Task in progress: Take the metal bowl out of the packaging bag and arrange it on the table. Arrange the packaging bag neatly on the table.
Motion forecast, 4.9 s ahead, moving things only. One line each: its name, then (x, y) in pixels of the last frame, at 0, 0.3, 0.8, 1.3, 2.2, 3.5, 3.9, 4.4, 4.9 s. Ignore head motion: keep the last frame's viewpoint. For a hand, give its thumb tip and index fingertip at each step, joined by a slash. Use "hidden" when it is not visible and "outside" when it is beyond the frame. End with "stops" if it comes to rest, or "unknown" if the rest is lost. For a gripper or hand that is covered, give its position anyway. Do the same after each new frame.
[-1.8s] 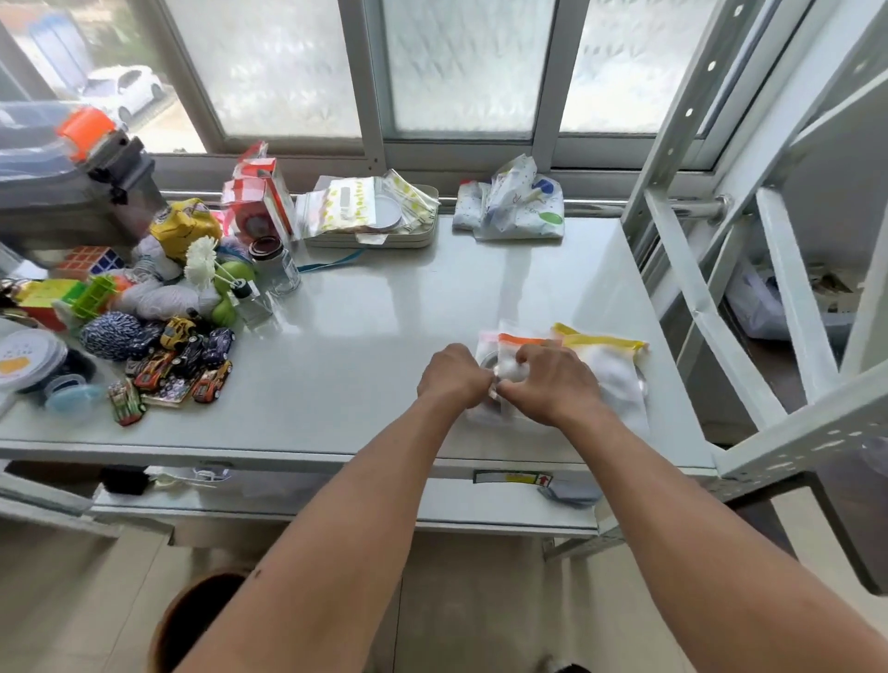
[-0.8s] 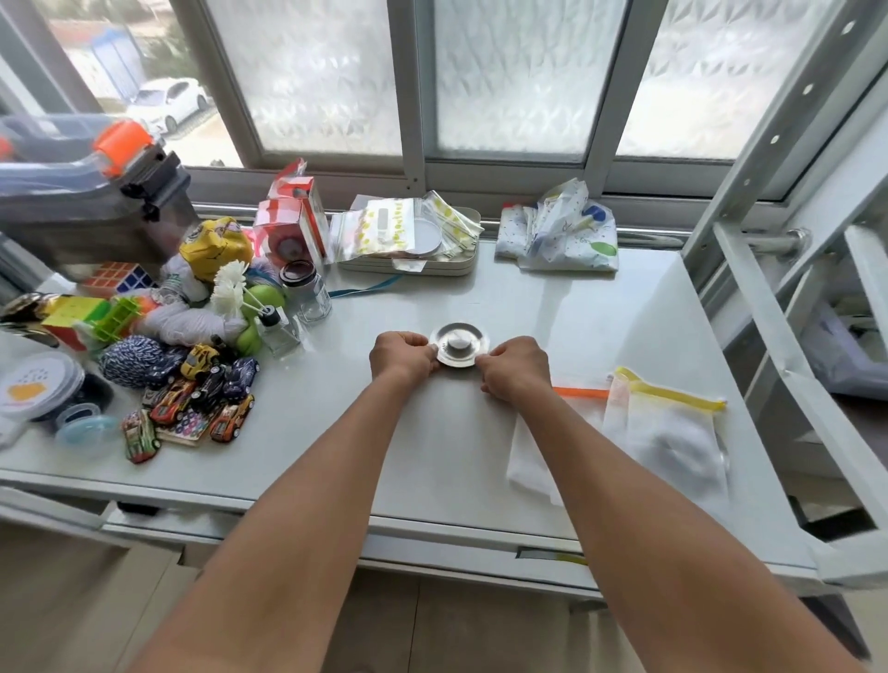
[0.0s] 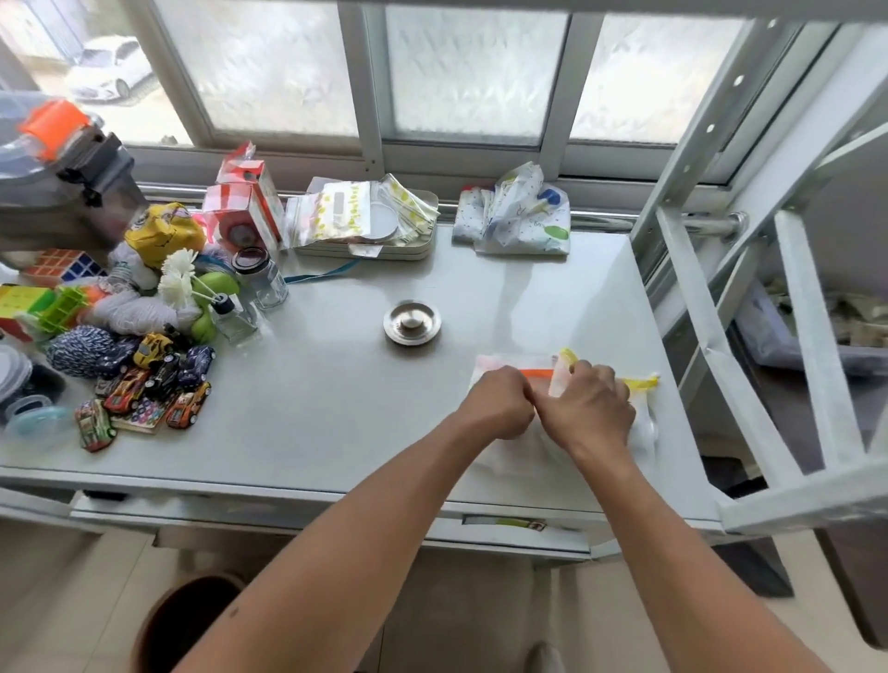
medium steel bowl: hidden (570, 418) (514, 387) (402, 382) stops
large steel bowl: hidden hidden hidden hidden hidden (610, 331) (407, 445) (395, 444) (395, 444)
white mesh bag with pink trim: (483, 375) (483, 375) (483, 375) (483, 375) (483, 375) (483, 375) (483, 375) (483, 375) (502, 409)
white mesh bag with yellow trim: (610, 413) (607, 419) (615, 416) (611, 418) (608, 420) (669, 410) stops
left hand: (515, 407)/(524, 419) (540, 401)/(547, 420) (491, 380)/(495, 384) (385, 366)/(386, 364) (390, 361)/(385, 357) (495, 370)/(494, 365) (366, 358)/(364, 363) (397, 360)/(394, 364) (481, 406)/(475, 385)
right hand: (537, 380)/(573, 381) (596, 369)/(589, 375) (597, 363)/(592, 371) (571, 362)/(575, 374) (565, 363)/(568, 377) (647, 317)/(639, 321) (422, 416)/(433, 439) (436, 396)/(450, 426) (522, 407)/(542, 402)

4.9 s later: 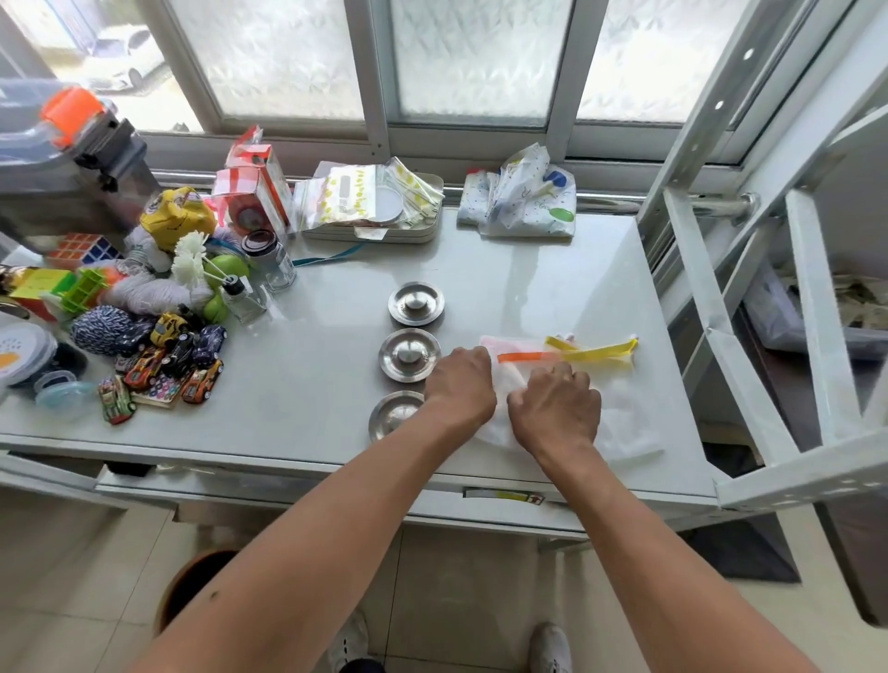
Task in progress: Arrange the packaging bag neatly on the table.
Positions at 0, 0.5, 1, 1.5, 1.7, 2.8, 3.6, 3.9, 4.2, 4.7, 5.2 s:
white mesh bag with pink trim: (502, 386) (511, 366) (498, 313) (494, 304) stops
white mesh bag with orange trim: (531, 386) (581, 337) (586, 282) (547, 324) (577, 314) stops
white mesh bag with yellow trim: hidden hidden (583, 404) (583, 404) (583, 404) (583, 404) (556, 448) (500, 421) (508, 423) (500, 421) (493, 406)
white mesh bag with yellow trim: (613, 398) (613, 398) (613, 398) (613, 398) (613, 398) (613, 398) (640, 463) (605, 452) (592, 435) (588, 433) (585, 427)
left hand: (482, 384)/(477, 364) (535, 424)/(530, 376) (520, 358)/(509, 333) (527, 347)/(517, 333) (533, 357)/(531, 332) (544, 359)/(534, 351) (522, 454)/(521, 446) (458, 412)/(461, 414) (487, 416)/(465, 403) (530, 484)/(520, 417) (531, 473)/(522, 406)
right hand: (522, 385)/(543, 380) (577, 337)/(589, 347) (590, 291)/(591, 295) (565, 300)/(571, 311) (573, 311)/(595, 321) (635, 294)/(634, 300) (629, 394)/(634, 380) (614, 393)/(614, 386) (606, 376)/(610, 375) (627, 387)/(619, 379) (655, 369)/(646, 359)

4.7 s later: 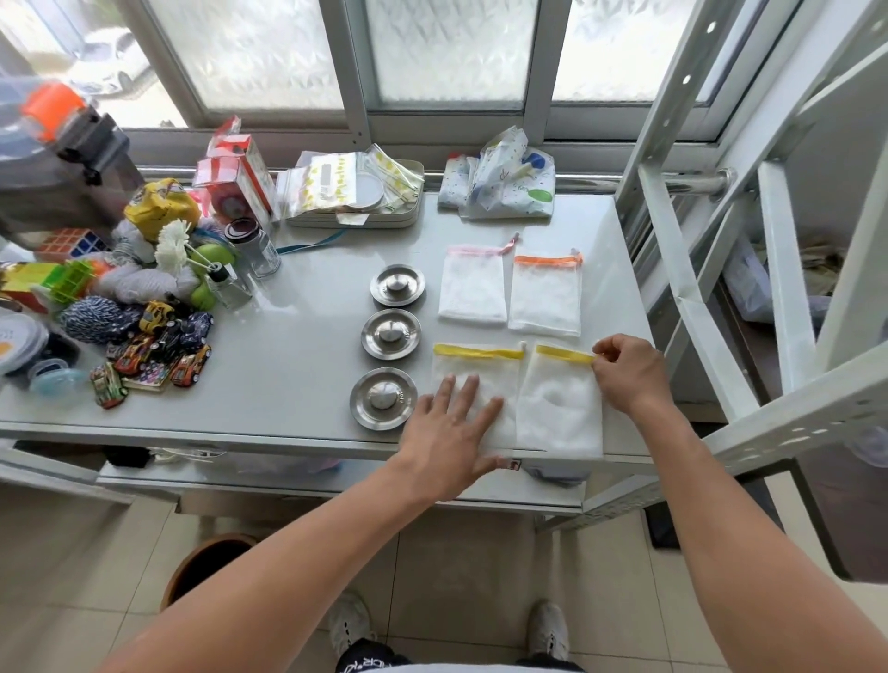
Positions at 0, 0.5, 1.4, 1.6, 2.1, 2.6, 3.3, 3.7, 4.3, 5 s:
left hand: (507, 451)/(498, 389) (507, 440)/(500, 378) (517, 436)/(507, 378) (500, 454)/(496, 377) (496, 440)/(500, 373) (531, 447)/(529, 384) (499, 372)/(488, 345) (480, 314)/(477, 302) (485, 316)/(483, 311) (562, 446)/(556, 408)
right hand: (601, 357)/(594, 351) (627, 338)/(619, 330) (543, 329)/(548, 313) (556, 323)/(557, 321) (562, 318)/(560, 307) (561, 349)/(558, 340) (592, 335)/(596, 313) (545, 314)/(546, 306) (546, 317)/(545, 309) (579, 335)/(585, 319)

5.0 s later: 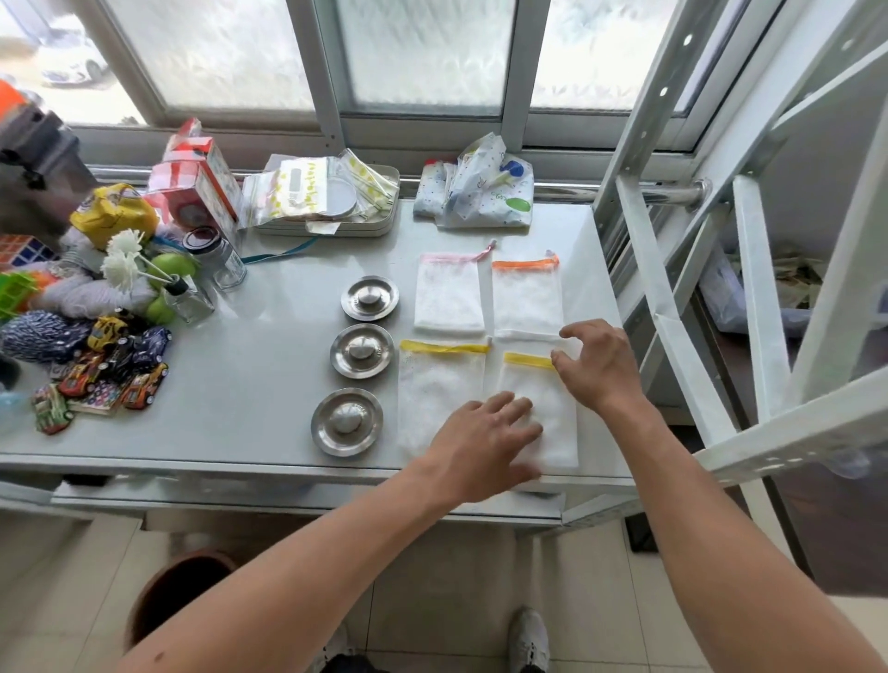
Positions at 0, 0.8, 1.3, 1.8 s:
left hand: (537, 469)/(532, 429) (547, 453)/(541, 424) (472, 422)/(455, 379) (480, 442)/(466, 391)
right hand: (556, 351)/(563, 334) (574, 349)/(586, 331) (499, 406)/(513, 368) (510, 414)/(530, 373)

